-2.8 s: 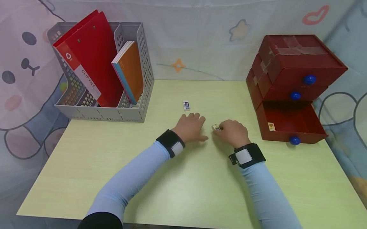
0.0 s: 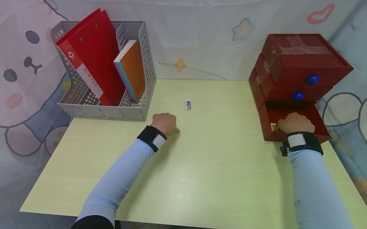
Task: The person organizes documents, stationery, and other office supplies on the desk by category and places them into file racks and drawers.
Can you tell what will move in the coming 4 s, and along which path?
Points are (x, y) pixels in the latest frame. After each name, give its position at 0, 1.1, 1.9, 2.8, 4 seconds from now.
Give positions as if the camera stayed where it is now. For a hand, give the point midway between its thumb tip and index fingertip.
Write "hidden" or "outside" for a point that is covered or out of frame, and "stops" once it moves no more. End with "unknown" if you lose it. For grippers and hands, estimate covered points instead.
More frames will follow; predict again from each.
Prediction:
small white and blue eraser: (188, 105) (188, 105) (188, 104) (184, 114) (208, 133)
left hand: (181, 129) (181, 121) (196, 116) (188, 120) (207, 132)
right hand: (281, 125) (240, 121) (233, 126) (231, 127) (213, 134)

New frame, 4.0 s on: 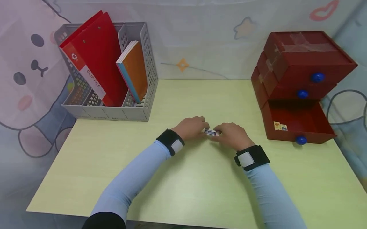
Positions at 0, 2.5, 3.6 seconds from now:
small white and blue eraser: (210, 132) hidden (291, 127)
left hand: (209, 131) (178, 127) (181, 127)

